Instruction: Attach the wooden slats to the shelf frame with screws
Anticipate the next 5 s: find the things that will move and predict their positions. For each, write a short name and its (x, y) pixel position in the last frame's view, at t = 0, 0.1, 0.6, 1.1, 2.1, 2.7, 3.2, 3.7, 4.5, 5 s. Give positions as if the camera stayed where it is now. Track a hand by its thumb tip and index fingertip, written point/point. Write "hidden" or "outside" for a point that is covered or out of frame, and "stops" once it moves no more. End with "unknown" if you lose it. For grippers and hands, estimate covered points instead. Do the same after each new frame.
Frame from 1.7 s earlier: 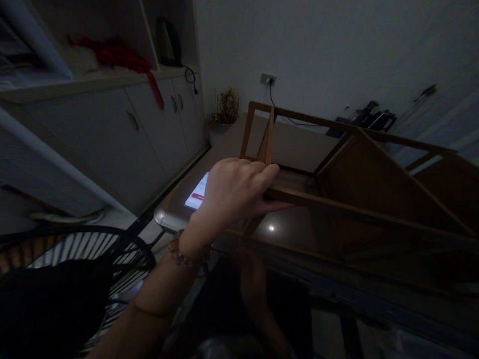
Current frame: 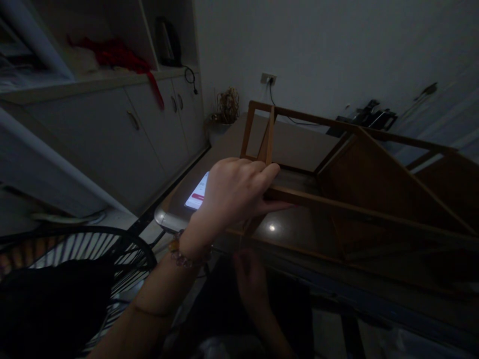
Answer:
right hand: (237, 255)/(236, 258) (237, 254)/(235, 258) (237, 259)/(229, 254) (234, 261)/(227, 246) (239, 263)/(230, 251) (237, 258)/(230, 250) (241, 257)/(244, 256) (241, 257)/(245, 259) (236, 252)/(232, 262) (232, 260)/(227, 251)

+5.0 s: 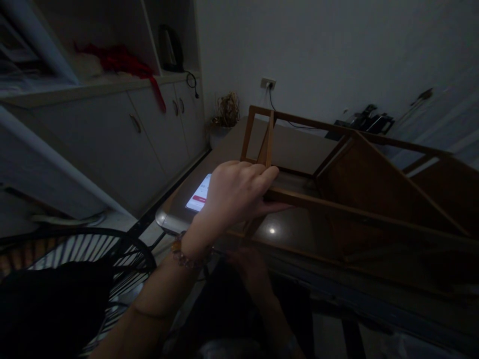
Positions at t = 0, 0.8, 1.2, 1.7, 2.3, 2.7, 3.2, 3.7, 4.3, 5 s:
right hand: (231, 261)/(227, 253) (238, 261)/(229, 248) (240, 262)/(231, 251) (236, 264)/(229, 259) (234, 261)/(230, 254) (230, 261)/(233, 257) (230, 258)/(228, 251) (241, 259)/(233, 250) (234, 263)/(229, 255) (235, 260)/(235, 249)

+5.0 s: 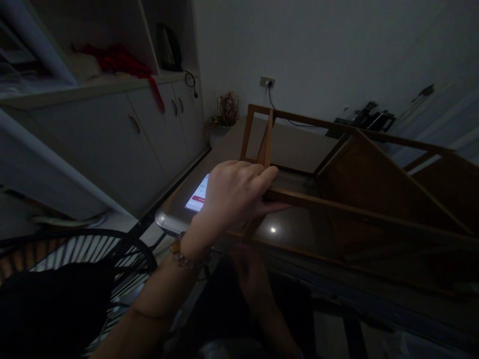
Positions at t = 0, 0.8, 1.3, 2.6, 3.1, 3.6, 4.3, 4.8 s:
left hand: (291, 202)/(264, 183) (291, 203)/(264, 183) (291, 202)/(264, 183) (291, 202)/(264, 183) (290, 203)/(263, 184) (291, 201)/(264, 183) (296, 206)/(274, 174) (212, 255)/(215, 240)
right hand: (236, 260)/(235, 249) (237, 258)/(228, 261) (236, 256)/(226, 256) (240, 248)/(234, 252) unknown

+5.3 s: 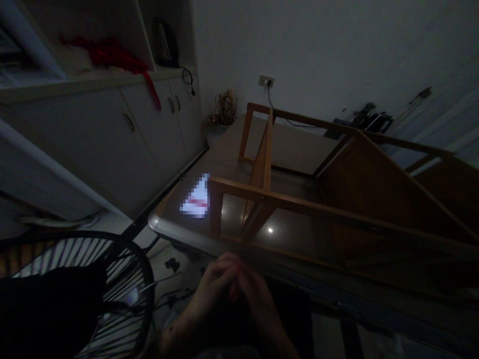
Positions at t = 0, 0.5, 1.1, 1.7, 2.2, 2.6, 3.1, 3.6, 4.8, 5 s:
left hand: (238, 266)/(240, 281) (240, 257)/(244, 267) (241, 257)/(248, 262) (239, 257)/(244, 262) (240, 256)/(243, 260) (239, 256)/(244, 262) (239, 254)/(243, 259) (239, 255)/(245, 263) (240, 262)/(244, 262) (239, 261)/(246, 262)
right hand: (240, 270)/(230, 272) (239, 284)/(233, 280) (247, 272)/(241, 270) (243, 271)/(236, 269) (243, 271)/(237, 268) (242, 272)/(236, 268) (243, 271)/(236, 267) (241, 270)/(237, 267) (247, 267)/(245, 266) (246, 271)/(243, 267)

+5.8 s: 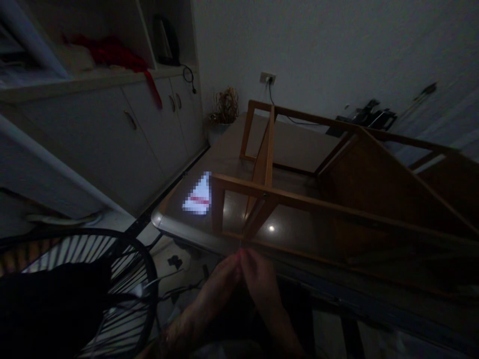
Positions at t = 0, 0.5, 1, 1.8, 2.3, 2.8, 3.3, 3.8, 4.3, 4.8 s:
left hand: (241, 257)/(246, 258) (239, 258)/(244, 257) (237, 258)/(247, 273) (239, 259)/(236, 272) (230, 255)/(241, 272) (237, 260)/(243, 264) (238, 260)/(243, 265) unknown

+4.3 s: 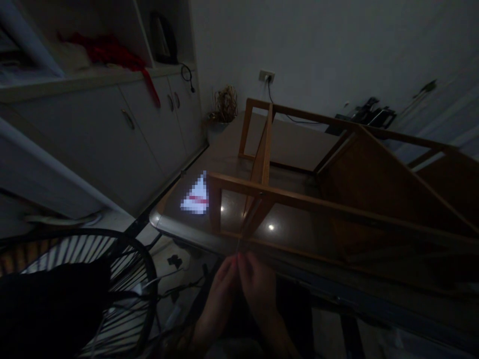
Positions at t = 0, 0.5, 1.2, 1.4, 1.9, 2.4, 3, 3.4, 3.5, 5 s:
left hand: (237, 263)/(242, 258) (237, 263)/(245, 259) (237, 262)/(239, 265) (235, 262)/(237, 265) (235, 262)/(240, 275) (237, 262)/(235, 275) (231, 257)/(242, 278) unknown
right hand: (240, 256)/(238, 267) (243, 254)/(238, 254) (237, 248)/(234, 255) (236, 246)/(234, 256) (237, 245)/(233, 254) (237, 244)/(233, 254) (238, 244)/(233, 258) (239, 243)/(232, 255) (239, 243)/(233, 254) (236, 261)/(238, 268)

